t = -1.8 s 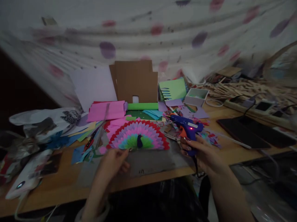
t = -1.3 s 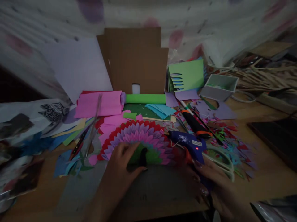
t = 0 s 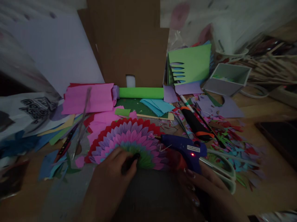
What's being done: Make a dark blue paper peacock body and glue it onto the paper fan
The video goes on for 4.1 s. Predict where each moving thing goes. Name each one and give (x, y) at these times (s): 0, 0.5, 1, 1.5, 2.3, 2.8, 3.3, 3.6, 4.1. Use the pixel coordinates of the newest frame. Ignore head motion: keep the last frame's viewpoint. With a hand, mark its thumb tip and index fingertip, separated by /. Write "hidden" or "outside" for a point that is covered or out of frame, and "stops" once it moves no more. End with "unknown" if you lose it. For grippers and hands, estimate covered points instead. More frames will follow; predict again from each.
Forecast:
dark blue paper peacock body: (130, 162) (132, 163) (118, 164) (101, 193) hidden hidden (106, 197) stops
blue hot glue gun: (187, 152) (189, 158) (196, 166) (182, 198) (203, 200) (219, 195) hidden hidden hidden
left hand: (134, 159)/(136, 162) (132, 162)/(134, 164) (121, 165)/(125, 156) (110, 185)/(113, 177) (132, 171)/(137, 173) (141, 184)/(147, 196) (208, 151)/(220, 157) (249, 144)/(240, 145) (77, 170)/(81, 143)
right hand: (183, 166)/(185, 176) (180, 174)/(183, 172) (191, 173)/(193, 184) (184, 198)/(189, 201) (198, 200)/(200, 207) (214, 198)/(209, 203) unknown

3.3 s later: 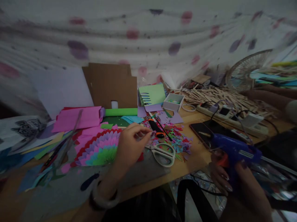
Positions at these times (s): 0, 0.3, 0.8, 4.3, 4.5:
dark blue paper peacock body: (89, 182) (89, 182) (89, 182) hidden (91, 157)
blue hot glue gun: (236, 155) (244, 157) (221, 153) (184, 134) (184, 134)
left hand: (147, 133)/(151, 134) (176, 133)/(173, 134) (78, 146)/(80, 135) unknown
right hand: (233, 156)/(220, 169) (242, 157)/(221, 160) (216, 154)/(202, 163) (144, 128)/(147, 124) (144, 128)/(147, 125)

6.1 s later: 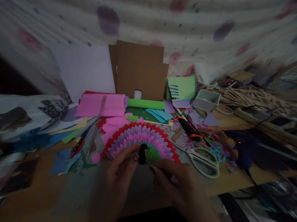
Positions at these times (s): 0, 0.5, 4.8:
blue hot glue gun: (244, 146) (244, 146) (206, 171)
left hand: (136, 155)/(137, 147) (127, 171)/(128, 165) unknown
right hand: (155, 167)/(153, 180) (148, 164)/(156, 172) (190, 166)/(192, 169)

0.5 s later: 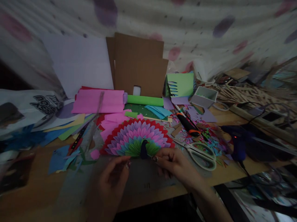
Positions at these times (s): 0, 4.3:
blue hot glue gun: (239, 139) (206, 164)
right hand: (150, 160)/(157, 166) (192, 160)/(193, 163)

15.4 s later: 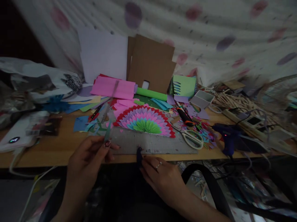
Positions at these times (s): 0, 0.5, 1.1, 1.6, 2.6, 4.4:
dark blue paper peacock body: (139, 157) (139, 156) (142, 152) (145, 139) (141, 113) (161, 89)
teal tweezers: (108, 132) (110, 133) (111, 133) (110, 132) (119, 131) (124, 116)
left hand: (110, 143)/(107, 143) (113, 141)/(110, 143) (112, 141)/(110, 144) (112, 140)/(107, 143) (117, 134)/(119, 130) (127, 126)/(129, 141)
right hand: (143, 166)/(142, 163) (146, 168)/(140, 165) (150, 159)/(145, 158) (152, 138)/(150, 141) (144, 113)/(146, 116) (168, 88)/(166, 89)

